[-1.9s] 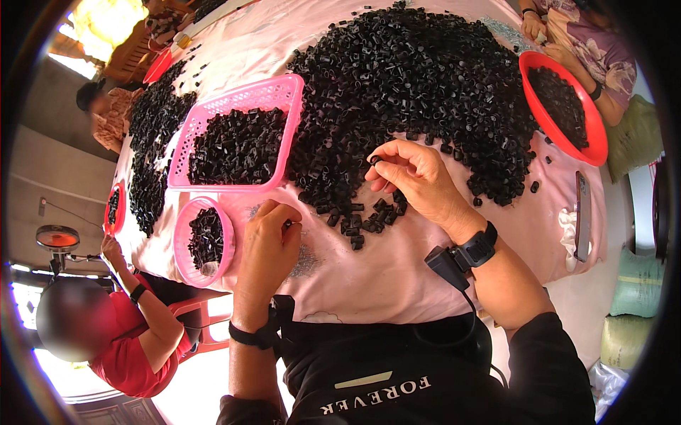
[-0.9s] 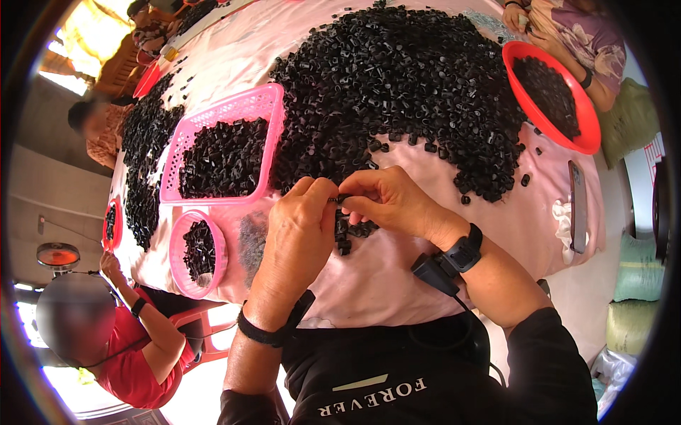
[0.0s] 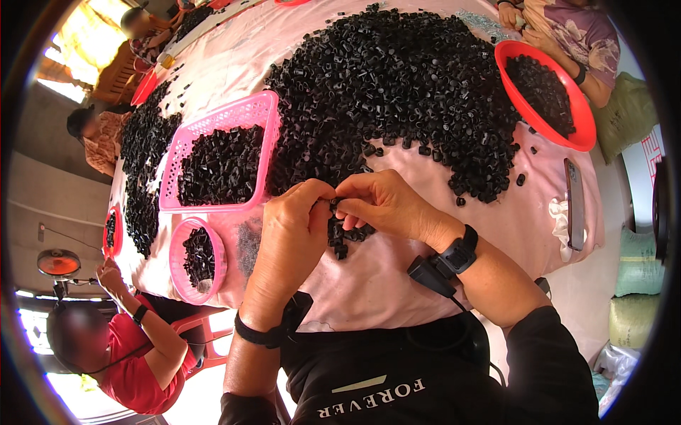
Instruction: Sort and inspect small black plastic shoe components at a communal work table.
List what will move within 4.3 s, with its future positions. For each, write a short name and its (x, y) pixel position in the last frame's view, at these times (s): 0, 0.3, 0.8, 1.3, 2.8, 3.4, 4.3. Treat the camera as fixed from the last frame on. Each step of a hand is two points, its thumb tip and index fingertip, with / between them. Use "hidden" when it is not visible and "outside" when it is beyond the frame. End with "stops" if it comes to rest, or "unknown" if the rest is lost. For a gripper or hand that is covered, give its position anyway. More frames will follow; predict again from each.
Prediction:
left hand: (321, 204)/(329, 194) (320, 201)/(327, 192) (328, 196)/(339, 185) (323, 180)/(334, 167) (329, 194)/(330, 180) (346, 203)/(341, 176) (346, 207)/(341, 172)
right hand: (338, 204)/(333, 206) (339, 202)/(334, 204) (338, 201)/(333, 203) (341, 196)/(335, 196) (340, 200)/(335, 200) (344, 187)/(337, 193) (345, 185)/(342, 203)

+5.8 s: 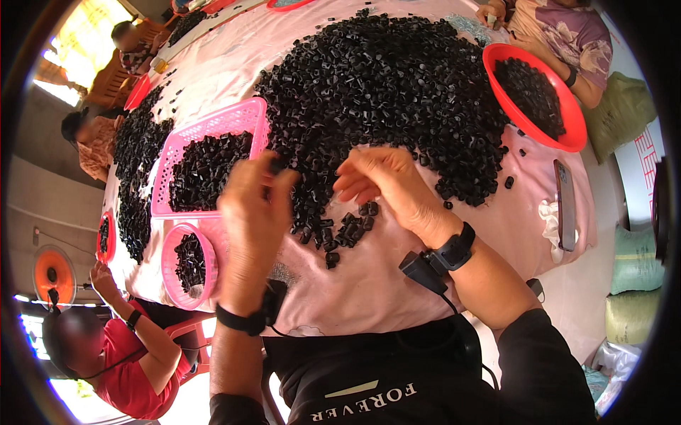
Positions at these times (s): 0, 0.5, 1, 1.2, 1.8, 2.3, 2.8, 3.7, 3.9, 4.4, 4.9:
small black plastic component: hidden hidden hidden hidden (326, 203) (347, 162) (346, 164) (332, 196) (334, 192) stops
left hand: (282, 177)/(272, 154) (314, 229)/(321, 215) (320, 222)/(324, 211) (325, 226)/(327, 215) (333, 210)/(329, 195) (328, 222)/(336, 213) (267, 250)/(268, 242) (318, 195)/(323, 184) (319, 201)/(323, 193) (319, 193)/(325, 183) (320, 187)/(326, 180)
right hand: (348, 153)/(338, 177) (366, 143)/(358, 154) (353, 154)/(345, 163) (345, 167)/(341, 175) (333, 199)/(330, 195) (352, 159)/(338, 159) (351, 167)/(336, 162) (332, 202)/(324, 191) (332, 201)/(325, 185) (332, 199)/(321, 181) (333, 197)/(328, 190)

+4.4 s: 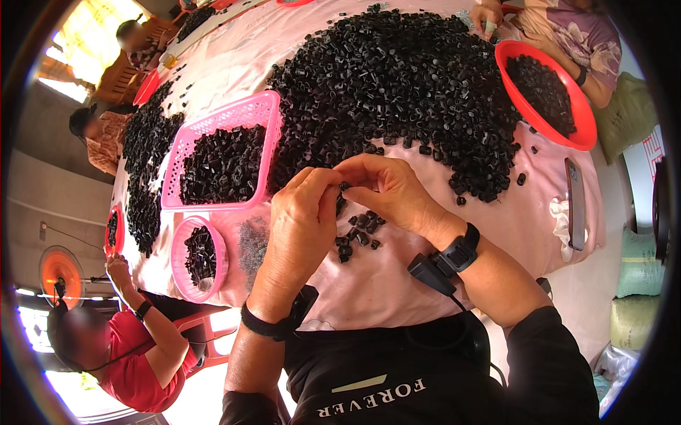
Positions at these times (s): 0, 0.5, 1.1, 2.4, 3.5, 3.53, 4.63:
small black plastic component: (345, 186) (345, 182) (359, 155) (345, 177) (349, 181) (349, 182) (285, 158)
left hand: (331, 186)/(338, 177) (333, 181)/(339, 173) (359, 212)/(367, 204) (334, 177)/(337, 165) (351, 199)/(348, 167) (351, 199)/(348, 167) (296, 165)/(286, 135)
right hand: (344, 193)/(333, 175) (345, 191)/(340, 183) (357, 163)/(354, 157) (347, 185)/(341, 182) (349, 182)/(344, 194) (348, 182)/(345, 194) (359, 159)/(358, 182)

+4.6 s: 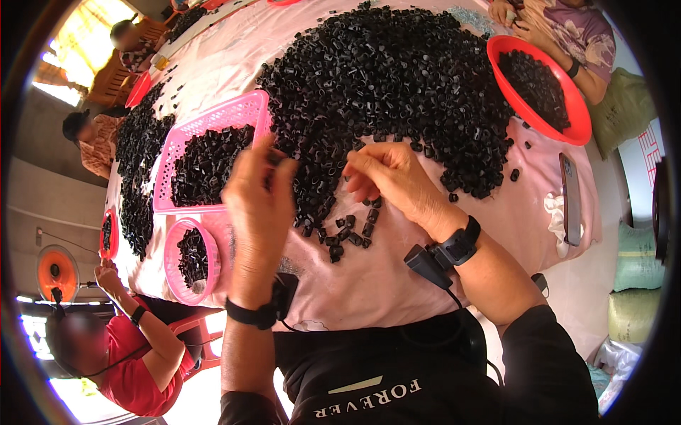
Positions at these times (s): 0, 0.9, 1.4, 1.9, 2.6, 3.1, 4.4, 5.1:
small black plastic component: hidden hidden hidden hidden (326, 206) (333, 202) (336, 185) (330, 199)
left hand: (285, 165)/(274, 135) (371, 253)/(381, 233) (258, 234)/(260, 223) (286, 220)/(288, 207) (320, 216)/(318, 202) (320, 208)/(324, 197) (292, 249)/(297, 238) (319, 195)/(323, 184)
right hand: (348, 157)/(348, 180) (362, 141)/(357, 159) (355, 151)/(359, 174) (341, 167)/(349, 185) (334, 203)/(331, 198) (335, 211)/(325, 194) (336, 192)/(326, 178) (333, 208)/(325, 193)

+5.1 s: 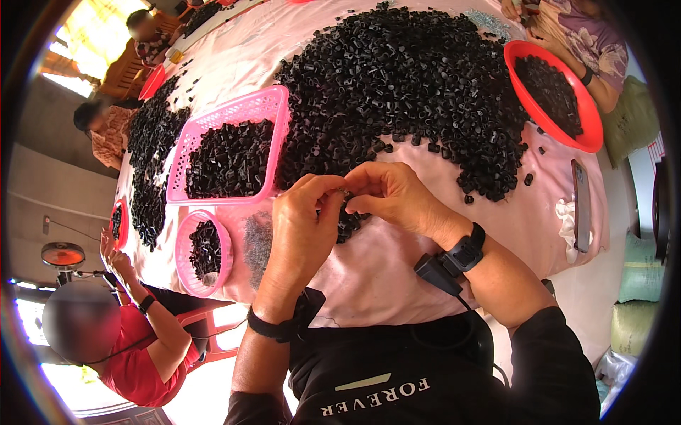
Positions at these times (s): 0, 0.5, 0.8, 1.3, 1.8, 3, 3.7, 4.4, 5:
small black plastic component: (348, 195) (351, 190) (354, 184) (371, 154) (378, 144) (359, 167) stops
left hand: (337, 192)/(341, 180) (342, 188)/(348, 180) (344, 187)/(349, 181) (335, 195)/(342, 187) (371, 189)/(382, 180) (347, 160)/(348, 144) (361, 182)/(360, 153) (361, 183)/(356, 152) (361, 184)/(362, 154)
right hand: (350, 205)/(343, 190) (353, 198)/(348, 178) (354, 194)/(348, 175) (370, 160)/(364, 150) (376, 151)/(372, 141) (361, 177)/(358, 159) (367, 171)/(356, 148) (362, 165)/(354, 168) (364, 162)/(355, 172)

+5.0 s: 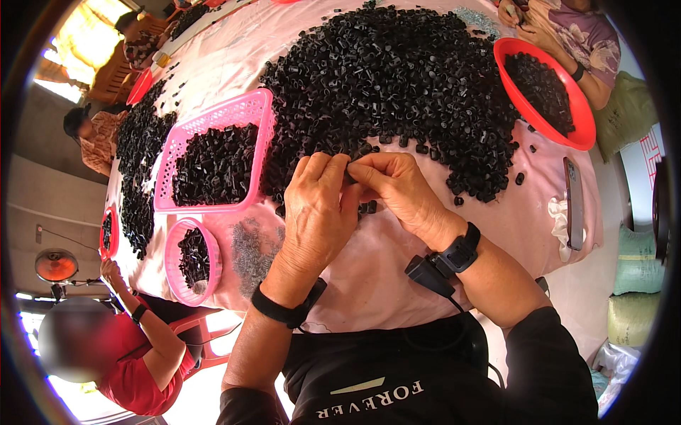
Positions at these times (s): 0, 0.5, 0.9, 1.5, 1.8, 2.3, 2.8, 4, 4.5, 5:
small black plastic component: hidden hidden hidden (349, 198) (352, 192) (349, 171) (354, 164) (336, 189) (345, 174) (350, 168)
left hand: (348, 188)/(347, 157) (350, 190)/(347, 160) (336, 178)/(330, 158) (343, 201)/(348, 188) (342, 202)/(348, 186) (306, 196)/(307, 190) (281, 234)/(281, 224) (324, 189)/(333, 181) (332, 171)/(336, 165) (338, 164)/(339, 161)
right hand: (350, 166)/(342, 176) (350, 165)/(342, 185) (366, 141)/(349, 171) (370, 140)/(361, 150) (366, 145)/(359, 155) (347, 168)/(345, 170) (354, 160)/(352, 163) (338, 193)/(333, 189) (345, 180)/(340, 178) (351, 173)/(346, 168)

